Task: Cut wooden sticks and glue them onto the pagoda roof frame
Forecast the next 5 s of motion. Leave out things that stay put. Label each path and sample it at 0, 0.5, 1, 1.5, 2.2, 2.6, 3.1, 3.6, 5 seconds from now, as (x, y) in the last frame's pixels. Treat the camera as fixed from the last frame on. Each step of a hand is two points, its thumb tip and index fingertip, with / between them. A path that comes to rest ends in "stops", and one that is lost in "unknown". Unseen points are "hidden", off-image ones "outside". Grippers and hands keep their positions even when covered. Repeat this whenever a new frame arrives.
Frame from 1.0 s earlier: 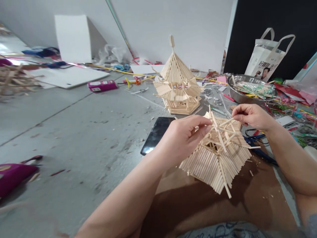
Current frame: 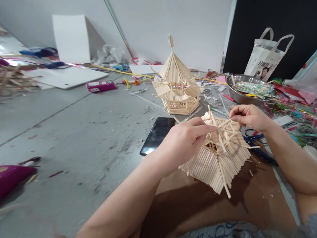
unfinished hexagonal wooden pagoda roof frame: (216, 151) (216, 151) (216, 151) (216, 151) (216, 151) (216, 151) (213, 148) (210, 144) (218, 139)
short wooden stick: (224, 124) (224, 124) (224, 124) (222, 124) (196, 112) hidden hidden hidden hidden
left hand: (204, 132)/(218, 131) (204, 133)/(218, 132) (204, 131)/(217, 130) (203, 128)/(212, 124) (189, 117)/(195, 114) (184, 114)/(188, 111) (185, 119)/(182, 125) (183, 118)/(175, 128) (214, 154)/(222, 121)
right hand: (229, 120)/(230, 119) (230, 120)/(231, 119) (230, 120)/(230, 120) (230, 120)/(230, 119) (237, 140)/(236, 136) (240, 150)/(237, 139) (246, 152)/(242, 143) (241, 140)/(237, 133) (247, 150)/(241, 143)

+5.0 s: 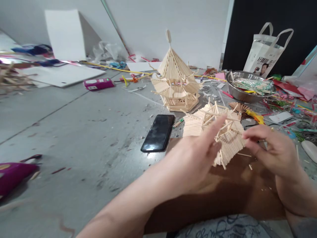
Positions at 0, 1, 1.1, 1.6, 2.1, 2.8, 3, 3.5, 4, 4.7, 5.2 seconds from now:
left hand: (214, 147)/(221, 115) (199, 125)/(190, 136) (200, 126)/(192, 136) (200, 125)/(192, 134) (201, 125)/(194, 132) (201, 126)/(195, 132) (201, 126)/(195, 132) (201, 126)/(194, 132) (202, 126)/(194, 133) (202, 124)/(194, 133) (203, 125)/(195, 131)
right hand: (246, 144)/(240, 137) (246, 137)/(241, 135) (249, 136)/(245, 134) (253, 135)/(249, 134) (254, 134)/(251, 134) (254, 134)/(251, 133) (253, 135)/(250, 134) (265, 119)/(267, 121) (260, 119)/(261, 120) (274, 110)/(273, 111) (259, 129)/(257, 122)

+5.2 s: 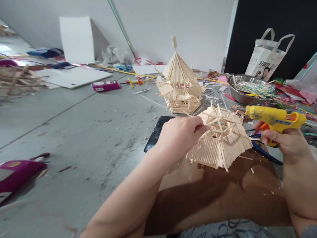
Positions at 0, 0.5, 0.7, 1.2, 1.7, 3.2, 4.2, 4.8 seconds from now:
yellow hot glue gun: hidden hidden hidden (252, 124) (250, 124) (234, 131) (238, 130) (272, 118)
left hand: (206, 126)/(198, 133) (207, 127)/(197, 133) (204, 126)/(195, 134) (198, 125)/(192, 137) (199, 125)/(194, 135) (195, 122)/(191, 131) (195, 123)/(191, 132) (198, 123)/(190, 134)
right hand: (262, 132)/(259, 125) (259, 134)/(257, 128) (258, 133)/(256, 128) (250, 133)/(248, 133) (247, 134)/(246, 133) (233, 142)/(229, 139) (239, 142)/(234, 137) (273, 111)/(270, 119)

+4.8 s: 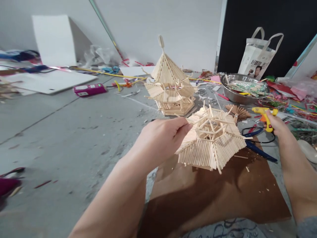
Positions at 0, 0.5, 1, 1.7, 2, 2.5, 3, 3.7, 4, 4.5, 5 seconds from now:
yellow hot glue gun: (265, 116) (252, 118) stops
left hand: (189, 126)/(180, 137) (192, 128)/(184, 139) (194, 129)/(187, 139) (191, 125)/(180, 139) (184, 123)/(170, 137) (191, 127)/(190, 133) (191, 130)/(191, 134) (190, 131)/(190, 136) (189, 131)/(190, 136) (188, 132)/(188, 136) (188, 131)/(192, 131)
right hand: (266, 109)/(264, 117) (254, 111)/(258, 115) (236, 112)/(234, 112) (220, 124)/(209, 124) stops

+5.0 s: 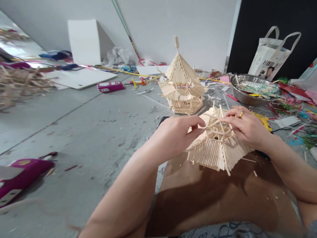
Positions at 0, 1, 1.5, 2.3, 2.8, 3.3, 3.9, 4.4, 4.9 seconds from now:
short wooden stick: (249, 160) (249, 160) (249, 160) (249, 160) (249, 160) (249, 160) (273, 149) (227, 146) (222, 129)
left hand: (199, 130)/(203, 130) (190, 108)/(190, 118) (180, 104)/(177, 122) (189, 117)/(181, 132) (191, 112)/(190, 122) (190, 109)/(189, 102) (191, 110)/(192, 109) (224, 150)/(217, 158) (218, 140)/(212, 149)
right hand: (231, 125)/(218, 122) (245, 121)/(232, 117) (255, 130)/(246, 125) (255, 138)/(250, 132) (267, 136)/(263, 132) (253, 159)/(251, 158) (279, 154)/(271, 148) (235, 150)/(229, 152) (239, 129)/(235, 120)

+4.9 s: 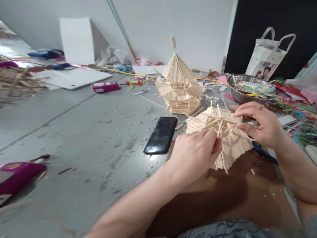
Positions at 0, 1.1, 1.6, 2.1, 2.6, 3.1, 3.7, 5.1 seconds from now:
yellow hot glue gun: (256, 119) (256, 119) (256, 119) (256, 119) (256, 119) (256, 119) (256, 119) (277, 122)
short wooden stick: (219, 128) (221, 125) (221, 126) (221, 128) (221, 126) (222, 125) hidden (207, 114)
left hand: (215, 140)/(210, 148) (219, 133)/(215, 142) (221, 135)/(216, 143) (209, 136)/(207, 141) (218, 140)/(219, 138) (221, 141)/(220, 137) (212, 137)/(211, 130) (197, 122)/(203, 121)
right hand: (236, 129)/(232, 119) (227, 136)/(221, 127) (226, 138)/(220, 128) (226, 138)/(221, 128) (226, 138)/(221, 127) (231, 137)/(225, 127) (268, 121)/(269, 124) (265, 135)/(263, 126)

